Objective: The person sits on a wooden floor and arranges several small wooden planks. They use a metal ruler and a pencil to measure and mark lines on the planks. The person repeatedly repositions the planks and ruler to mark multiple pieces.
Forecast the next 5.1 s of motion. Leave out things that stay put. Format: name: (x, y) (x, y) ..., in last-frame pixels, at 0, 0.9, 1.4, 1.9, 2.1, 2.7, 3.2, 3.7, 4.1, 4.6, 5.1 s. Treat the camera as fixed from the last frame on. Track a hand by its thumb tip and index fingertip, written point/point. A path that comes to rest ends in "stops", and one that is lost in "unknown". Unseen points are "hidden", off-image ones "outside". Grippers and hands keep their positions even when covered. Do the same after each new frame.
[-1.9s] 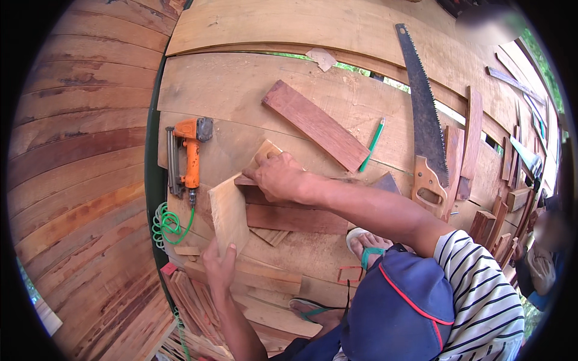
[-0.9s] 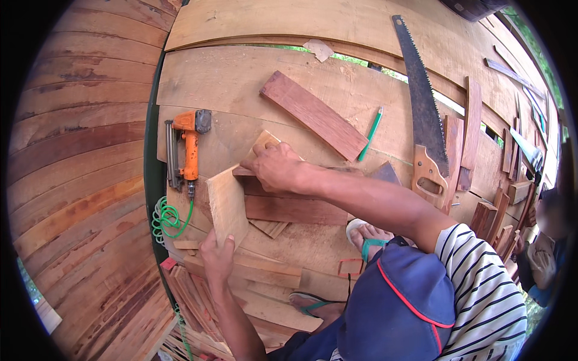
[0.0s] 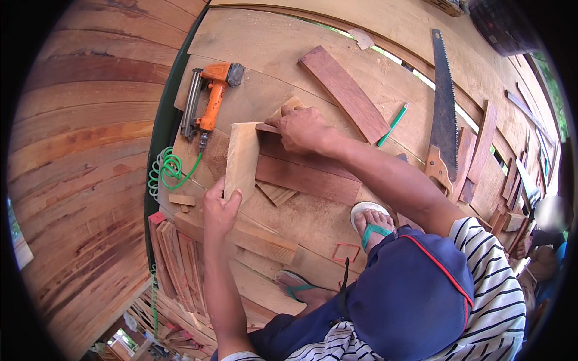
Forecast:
reddish-brown wooden plank: (280, 144) (284, 148) (280, 150) (280, 150) (277, 150) (287, 208) (378, 185) (383, 197) (398, 183) (313, 117) (301, 133)
left hand: (237, 189)/(238, 176) (233, 190)/(236, 177) (232, 192)/(234, 180) (231, 196)/(233, 183) (232, 196)/(234, 181) (241, 187)/(242, 172) (242, 182)/(242, 168) (242, 181)/(245, 168) (242, 180)/(244, 165) (239, 182)/(241, 168) (241, 180)/(242, 170)
right hand: (285, 138)/(270, 122) (286, 142)/(276, 129) (284, 142)/(274, 130) (286, 142)/(270, 127) (286, 142)/(273, 127) (305, 212)/(296, 199) (367, 184)/(367, 166) (376, 198)/(375, 183) (388, 180)/(379, 159) (321, 122)/(319, 113) (295, 128)/(286, 117)

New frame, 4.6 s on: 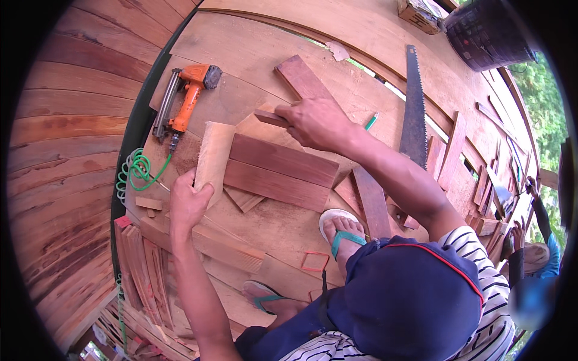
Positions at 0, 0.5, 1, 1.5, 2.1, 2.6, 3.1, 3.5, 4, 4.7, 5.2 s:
reddish-brown wooden plank: (284, 123) (271, 139) (263, 143) (249, 153) (259, 139) (267, 144) (264, 145) (262, 147) (261, 152) stops
left hand: (207, 185)/(210, 171) (209, 183)/(211, 173) (209, 185)/(211, 177) (203, 199)/(206, 191) (209, 186)/(208, 182) (212, 181)/(209, 178) (212, 181)/(208, 177) (212, 181)/(208, 177) (212, 180)/(209, 174) (266, 200)/(263, 204) (263, 185)/(252, 185)
right hand: (293, 128)/(291, 119) (266, 135)/(258, 123) (262, 139)/(245, 123) (257, 151)/(244, 133) (260, 139)/(242, 121) (256, 135)/(230, 110) (251, 133)/(231, 106) (251, 131)/(221, 107) (250, 132)/(214, 117) stops

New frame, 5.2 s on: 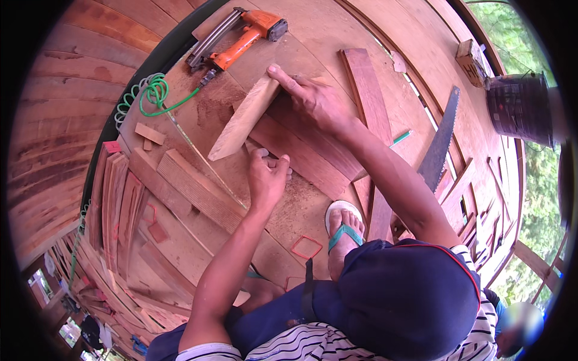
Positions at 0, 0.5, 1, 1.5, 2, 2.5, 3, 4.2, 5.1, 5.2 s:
pale square wooden board: (245, 117) (259, 100) (256, 104) (257, 103) (258, 100) (256, 101) (260, 98) (238, 109) (263, 94) (268, 91)
reddish-brown wooden plank: (303, 119) (305, 121) (304, 122) (306, 120) (305, 118) (305, 113) (318, 120) (266, 188) (291, 175) (292, 173)
left hand: (286, 155)/(270, 151) (269, 121)/(245, 110) (254, 112)/(253, 98) (253, 112)/(252, 100) (250, 112)/(247, 100) (248, 111)/(248, 100) (254, 111)/(252, 101) (229, 105)/(237, 92) (256, 107)/(254, 97) (261, 106)/(256, 98)
right hand: (297, 97)/(271, 66) (298, 99)/(272, 67) (296, 99)/(269, 67) (296, 97)/(271, 68) (297, 100)/(276, 63) (300, 116)/(297, 61) (350, 143)/(350, 120) (293, 209)/(294, 198) (318, 202)/(315, 188) (318, 199)/(315, 185)

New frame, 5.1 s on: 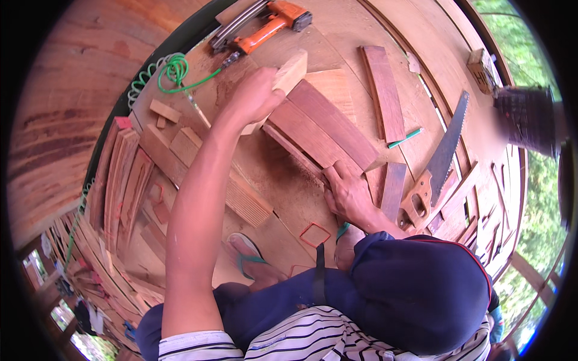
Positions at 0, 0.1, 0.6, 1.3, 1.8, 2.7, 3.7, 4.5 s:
pale square wooden board: (285, 79) (291, 77) (288, 75) (278, 86) (290, 74) (287, 80) (276, 84) (276, 98)
reddish-brown wooden plank: (305, 161) (305, 160) (304, 153) (304, 157) (296, 151) (296, 148) (298, 148) (298, 154)
left hand: (279, 91)/(276, 82) (283, 91)/(278, 82) (282, 90)/(275, 81) (275, 93)/(271, 86) (283, 91)/(275, 83) (280, 90)/(267, 80) (267, 101)/(264, 91) (260, 108)/(255, 91)
right hand: (330, 189)/(328, 175) (330, 187)/(328, 172) (326, 181)/(326, 167) (321, 180)/(323, 170) (314, 166)/(310, 150) (304, 154)/(307, 141) (294, 153)/(295, 143) (298, 150)/(299, 141)

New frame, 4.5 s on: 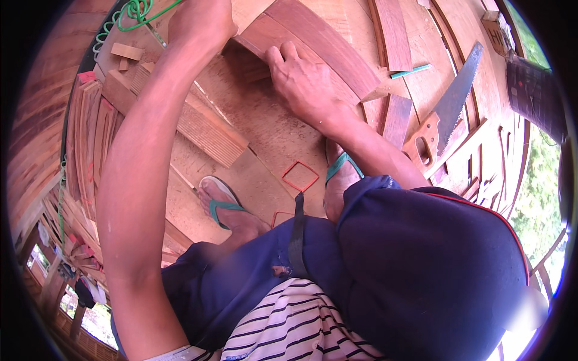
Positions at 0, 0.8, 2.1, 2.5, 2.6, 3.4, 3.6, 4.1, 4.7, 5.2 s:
pale square wooden board: (247, 13) (250, 10) (239, 11) (250, 8) (247, 11) (250, 2) outside outside (252, 11) (250, 6)
reddish-brown wooden plank: (275, 72) (275, 69) (287, 85) (287, 85) (279, 74) (283, 85) (283, 85) (279, 75) (284, 69) (279, 70)
green pencil: (410, 71) (410, 71) (398, 97) (279, 83) (267, 77) (246, 82) (245, 87) (254, 73) (244, 59) (238, 59)
left hand: (227, 24)/(222, 8) (224, 23)/outside (224, 24)/outside (226, 20)/outside (224, 21)/outside (224, 21)/outside (225, 30)/outside (225, 22)/outside (220, 11)/outside (221, 18)/outside
right hand: (278, 73)/(279, 63) (272, 77)/(282, 60) (408, 81)/(403, 70) (285, 95)/(287, 78) (277, 92)/(276, 74) (273, 105)/(266, 92) (264, 122)/(258, 101) (261, 100)/(261, 90) (248, 79)/(246, 71) (246, 79)/(243, 70)

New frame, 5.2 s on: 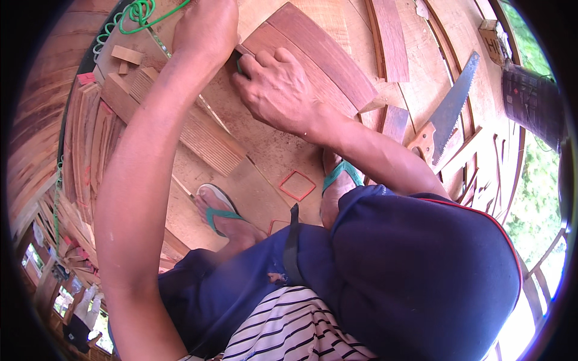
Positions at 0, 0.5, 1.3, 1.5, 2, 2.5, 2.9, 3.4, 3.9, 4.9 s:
pale square wooden board: (255, 14) (260, 3) (231, 18) (249, 43) (266, 50) (268, 49) (264, 45) (263, 48) (263, 48) (268, 49)
reddish-brown wooden plank: (280, 79) (348, 60) stops
green pencil: (240, 67) (336, 54) (406, 64) (432, 99) (490, 209) hidden hidden hidden (427, 258) (496, 229)
metal square ruler with teal handle: hidden hidden hidden (452, 276) (452, 276) (452, 276) (452, 276) (452, 276) (440, 283) (535, 254)
left hand: (225, 25)/(220, 2) (231, 30)/(223, 5) (203, 24)/(207, 29) (219, 47)/(228, 48) (254, 76)/(261, 85) (251, 58)/(252, 76) (237, 43)/(231, 63) (188, 65)/(186, 83) (131, 104)/(132, 114) (229, 34)/(213, 32)
right hand: (248, 88)/(245, 79) (305, 87)/(312, 73) (375, 94)/(395, 64) (390, 125)/(424, 96) (488, 199)/(488, 197) (455, 287)/(454, 284) (428, 265)/(427, 265) (430, 244)/(427, 247) (437, 258)/(434, 256) (512, 220)/(518, 207)

